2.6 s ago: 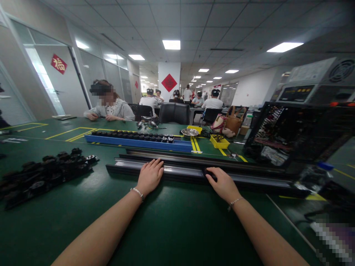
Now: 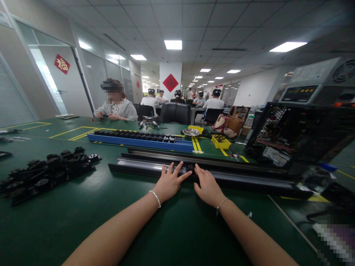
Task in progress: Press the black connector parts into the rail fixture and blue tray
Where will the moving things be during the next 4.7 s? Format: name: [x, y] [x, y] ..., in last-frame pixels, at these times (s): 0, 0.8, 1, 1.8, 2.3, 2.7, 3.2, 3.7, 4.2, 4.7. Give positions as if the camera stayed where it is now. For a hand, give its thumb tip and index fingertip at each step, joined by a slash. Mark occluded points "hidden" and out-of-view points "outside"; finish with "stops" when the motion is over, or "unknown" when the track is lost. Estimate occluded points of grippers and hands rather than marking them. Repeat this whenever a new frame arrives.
black connector part: [191, 168] [190, 168] [187, 168] [180, 168] [174, 166] [169, 166] [165, 165] [164, 166] [156, 164] [152, 164]
left hand: [182, 182]/[192, 172] [187, 181]/[193, 170] [187, 181]/[191, 171] [182, 183]/[184, 169] [178, 183]/[179, 169] [173, 184]/[174, 168] [168, 184]/[169, 167] [169, 181]/[169, 166] [162, 178]/[161, 165] unknown
right hand: [196, 183]/[194, 165] [198, 183]/[194, 168] [199, 183]/[197, 174] [196, 182]/[198, 176] stops

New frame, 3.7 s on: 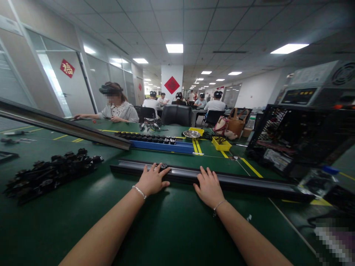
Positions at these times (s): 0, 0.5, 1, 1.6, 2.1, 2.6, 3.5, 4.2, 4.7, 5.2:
black connector part: [164, 167] [156, 166] [152, 165] [147, 164] [144, 164] [141, 164] [138, 163] [133, 162] [125, 161] [122, 161]
left hand: [169, 183]/[169, 168] [162, 179]/[161, 167] unknown

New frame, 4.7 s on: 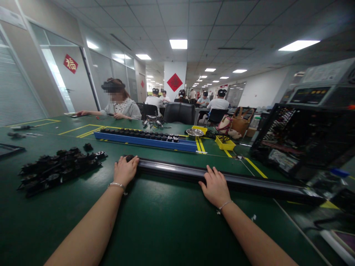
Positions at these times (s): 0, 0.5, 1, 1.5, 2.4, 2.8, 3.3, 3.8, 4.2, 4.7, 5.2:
black connector part: [130, 158] [126, 157] [124, 157] [122, 157] [118, 156] [116, 155] [103, 153] [103, 151] [104, 149] stops
long blue tray: [145, 140] [145, 140] [145, 140] [145, 140] [145, 140] [145, 140] [145, 140] [145, 140] [145, 139] [147, 138] [152, 143]
left hand: [138, 159]/[136, 157] [134, 158]/[133, 156] [132, 159]/[131, 156] [130, 157]/[129, 156] [125, 156]/[124, 156] [123, 155]/[122, 156] [108, 154]/[101, 154] [103, 154]/[99, 156] [107, 153]/[104, 155] [148, 146]/[147, 141] [146, 136]/[149, 140]
right hand: [201, 181]/[204, 179] [201, 181]/[204, 179] [201, 181]/[205, 179] [201, 181]/[204, 179] [201, 181]/[205, 179] [201, 181]/[204, 179] [202, 179]/[202, 177] [192, 164]/[193, 163] [187, 145]/[188, 142] [187, 143]/[188, 144] [197, 147]/[198, 149]

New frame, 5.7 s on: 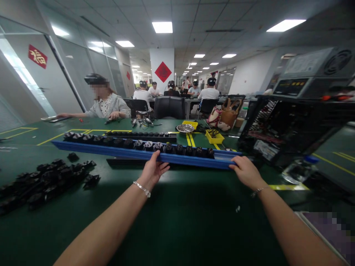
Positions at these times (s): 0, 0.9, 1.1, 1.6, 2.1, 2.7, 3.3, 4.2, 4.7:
long blue tray: [153, 154] [176, 172] [177, 172] [181, 173] stops
black connector part: [69, 137] [107, 162] [107, 161] [113, 163] [129, 164] [140, 165] stops
left hand: [160, 152]/[161, 155] [183, 166]/[184, 171] [185, 166]/[186, 173] [121, 157]/[115, 157] [136, 163]/[129, 164] [145, 167]/[138, 162] [147, 168]/[139, 158] [150, 171]/[146, 162] [147, 171]/[144, 162]
right hand: [230, 164]/[231, 166] [247, 174]/[246, 175] [247, 174]/[246, 175] [251, 173]/[252, 170] [252, 171]/[260, 169] [255, 169]/[265, 169] [252, 171]/[266, 165] [196, 177]/[193, 169] [198, 175]/[194, 169]

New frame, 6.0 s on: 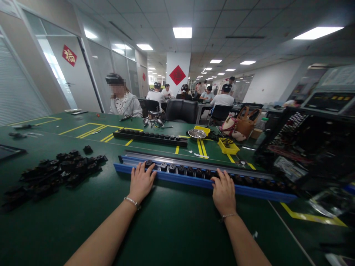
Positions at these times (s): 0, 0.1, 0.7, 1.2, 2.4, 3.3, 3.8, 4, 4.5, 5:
black connector part: [149, 164] [147, 164] [145, 164] [144, 163] [141, 163] [140, 162] [136, 162] [136, 162] [132, 162] [130, 161]
left hand: [155, 173]/[154, 164] [154, 172]/[152, 164] [151, 171]/[150, 164] [150, 171]/[149, 163] [147, 169]/[145, 163] [146, 169]/[143, 163] [143, 168]/[141, 162] [143, 168]/[141, 162] [140, 166]/[137, 161] [136, 164]/[134, 160]

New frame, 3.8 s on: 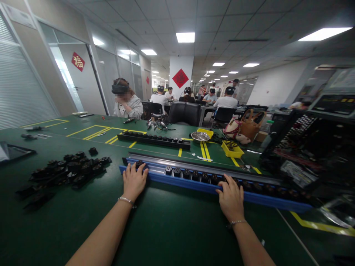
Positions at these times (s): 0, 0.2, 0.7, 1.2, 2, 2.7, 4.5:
black connector part: [140, 164] [140, 164] [136, 164] [133, 163] [129, 162] [127, 162] [106, 161]
left hand: [146, 171]/[144, 164] [146, 171]/[144, 164] [143, 169]/[140, 163] [140, 166]/[137, 162] [135, 165]/[134, 161] [131, 164]/[132, 161] [112, 161]/[106, 160]

